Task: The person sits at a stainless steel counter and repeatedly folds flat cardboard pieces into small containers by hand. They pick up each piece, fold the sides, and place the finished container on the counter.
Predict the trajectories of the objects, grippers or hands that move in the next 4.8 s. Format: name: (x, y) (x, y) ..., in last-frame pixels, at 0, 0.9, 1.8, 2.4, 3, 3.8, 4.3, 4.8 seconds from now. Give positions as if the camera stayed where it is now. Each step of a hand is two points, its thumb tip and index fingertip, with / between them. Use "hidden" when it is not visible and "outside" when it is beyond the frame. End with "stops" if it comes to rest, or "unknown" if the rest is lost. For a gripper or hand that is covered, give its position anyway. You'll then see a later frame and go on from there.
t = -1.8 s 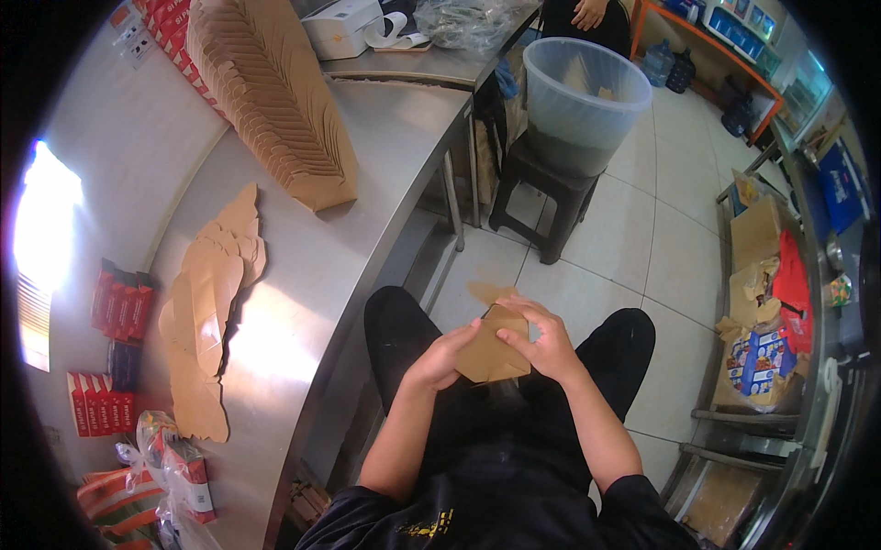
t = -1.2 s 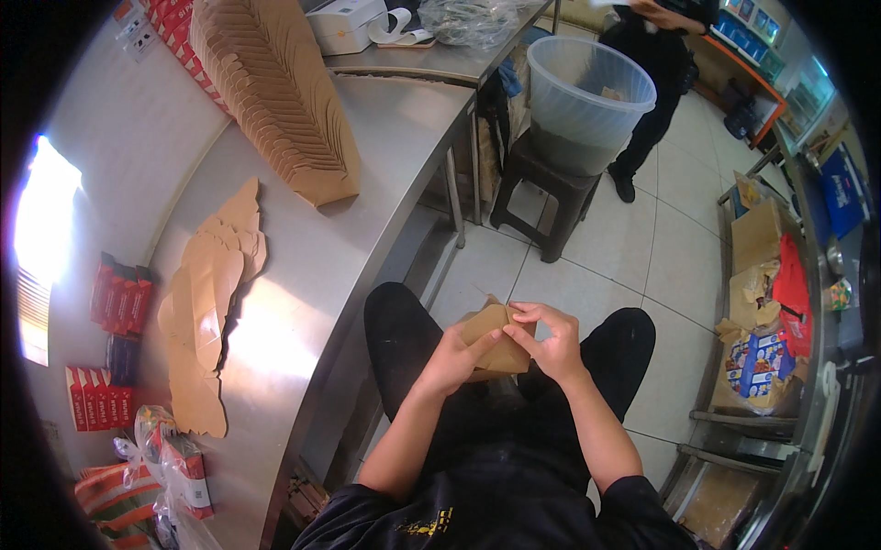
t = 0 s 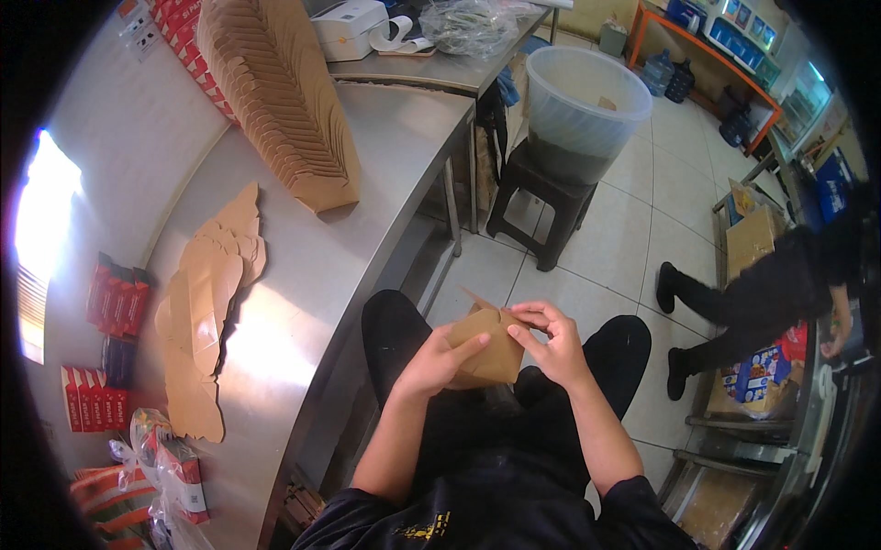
small brown cardboard container: (486, 346) (493, 358) (513, 361) (495, 336) (493, 318) (498, 315) (498, 326) (496, 339)
left hand: (488, 336)/(495, 332) (490, 352)/(497, 339) (521, 403)/(519, 381) (487, 331)/(496, 332) (495, 327)/(498, 326) (487, 326)/(498, 321) (488, 329)/(505, 318) (481, 339)/(496, 335)
right hand: (512, 324)/(509, 321) (512, 345)/(517, 338) (536, 335)/(541, 323) (508, 374)/(508, 366) (512, 341)/(522, 346) (517, 337)/(533, 342) (519, 337)/(526, 311) (500, 354)/(521, 326)

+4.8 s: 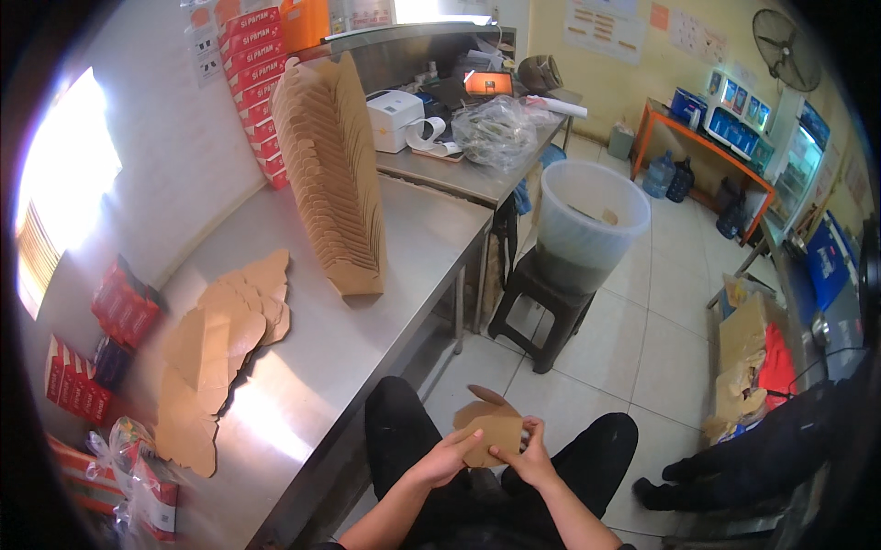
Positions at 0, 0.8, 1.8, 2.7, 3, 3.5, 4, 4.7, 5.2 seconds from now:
small brown cardboard container: (491, 430) (492, 458) (490, 462) (481, 480) (483, 490) (486, 466) (474, 441) (474, 452) (484, 454)
left hand: (479, 429)/(492, 427) (490, 440)/(498, 442) (492, 442)/(502, 442) (492, 464)/(501, 463) (497, 479)/(504, 474) (481, 432)/(482, 422) (461, 414)/(479, 427) (483, 438)/(490, 435) (487, 463)/(480, 439)
right hand: (494, 445)/(516, 421) (513, 441)/(523, 437) (505, 445)/(515, 441) (503, 467)/(508, 459) (492, 490)/(499, 465) (494, 471)/(511, 443) (491, 468)/(495, 449) (487, 463)/(497, 454) (481, 478)/(509, 461)

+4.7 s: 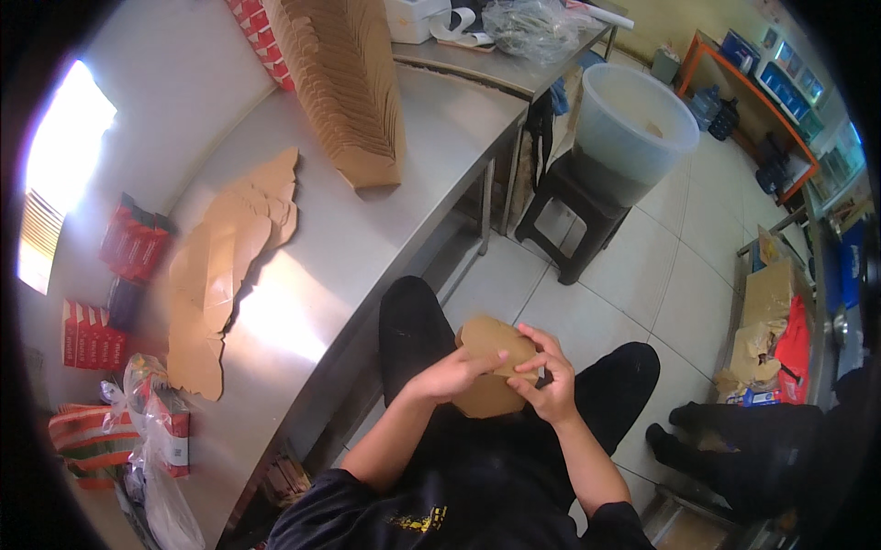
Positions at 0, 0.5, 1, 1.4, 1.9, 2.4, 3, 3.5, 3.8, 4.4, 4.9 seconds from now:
small brown cardboard container: (491, 368) (502, 369) (511, 358) (528, 356) (519, 361) (504, 345) stops
left hand: (502, 353)/(511, 349) (504, 380)/(499, 352) (512, 372)/(493, 360) (518, 370)/(503, 358) (509, 372)/(491, 361) (498, 354)/(481, 351) (500, 358)/(484, 355) (501, 360)/(485, 354) (492, 354)/(479, 353) (499, 355)/(482, 353) (501, 357)/(482, 354)
right hand: (505, 383)/(517, 372) (497, 397)/(527, 380) (504, 387)/(532, 375) (540, 362)/(553, 352) (527, 367)/(548, 350) (488, 406)/(482, 368) (483, 410)/(482, 369) (486, 402)/(495, 364) (481, 407)/(478, 367) stops

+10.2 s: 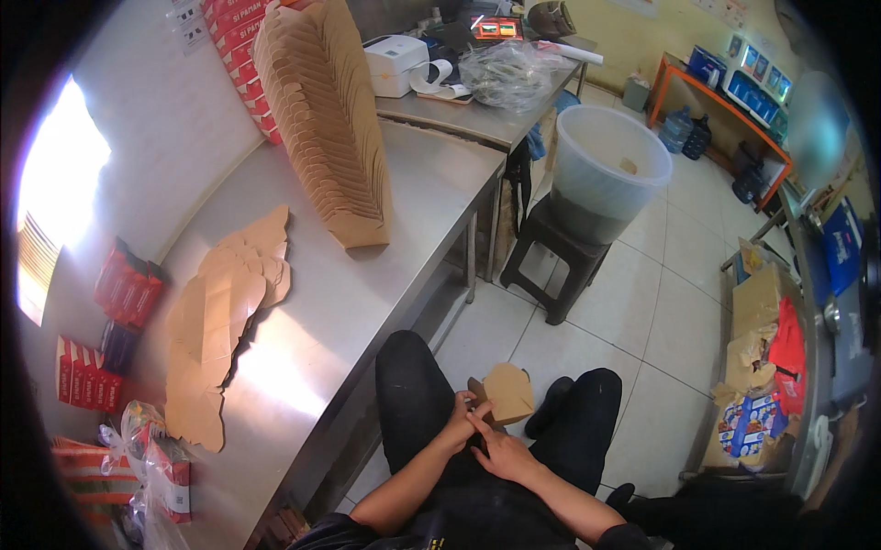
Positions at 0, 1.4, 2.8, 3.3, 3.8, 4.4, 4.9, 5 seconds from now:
small brown cardboard container: (505, 393) (518, 378) (568, 392) (563, 400) (651, 397) (630, 408) (622, 412) (621, 412)
stack of nested cardboard containers: (328, 128) (328, 128) (328, 128) (358, 133) (528, 386) (508, 444) (515, 452) (516, 450)
left hand: (494, 400)/(476, 395) (499, 393)/(484, 381) (396, 224)/(306, 200) (389, 181)/(313, 148) (484, 452)/(473, 368) (481, 484)/(483, 421) (476, 495)/(484, 431) (474, 494)/(482, 431)
right hand: (476, 450)/(472, 411) (529, 388)/(542, 372) (571, 411)/(569, 397) (570, 414)/(575, 396) (675, 398)/(667, 392) (651, 392)/(648, 402) (637, 399)/(629, 405) (635, 398)/(626, 403)

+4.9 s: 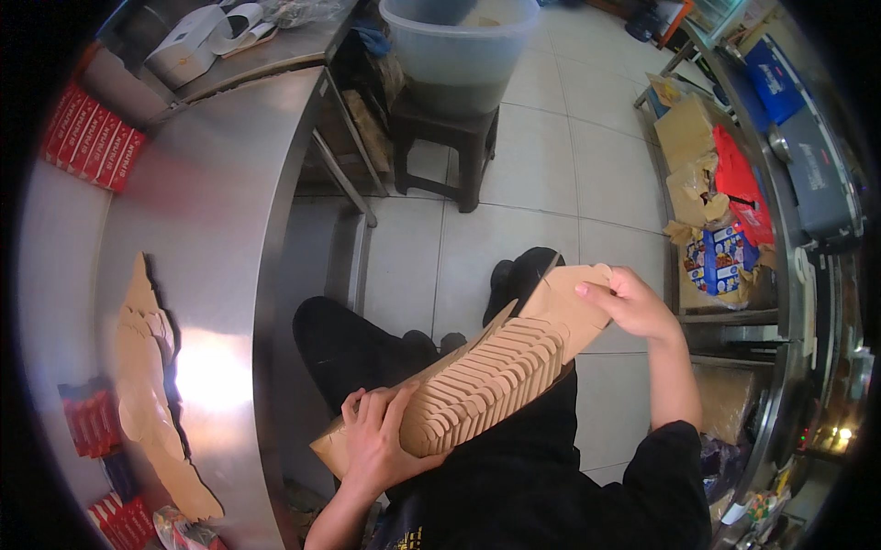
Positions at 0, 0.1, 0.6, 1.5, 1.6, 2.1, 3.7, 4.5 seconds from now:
small brown cardboard container: (566, 305) (565, 304) (581, 314) (611, 269) (620, 282) hidden hidden hidden
stack of nested cardboard containers: (461, 389) (462, 386) (466, 392) (510, 338) (517, 351) (534, 347) (518, 364) (536, 364)
left hand: (442, 449)/(413, 385) (441, 449)/(411, 386) (441, 454)/(411, 393) (454, 428)/(422, 341) (460, 430)/(435, 342) (468, 430)/(456, 344) (470, 427)/(457, 339) (470, 426)/(463, 340)
right hand: (579, 286)/(571, 292) (576, 284)/(567, 290) (596, 295)/(585, 294) (598, 278)/(563, 264) (597, 304)/(562, 281) unknown

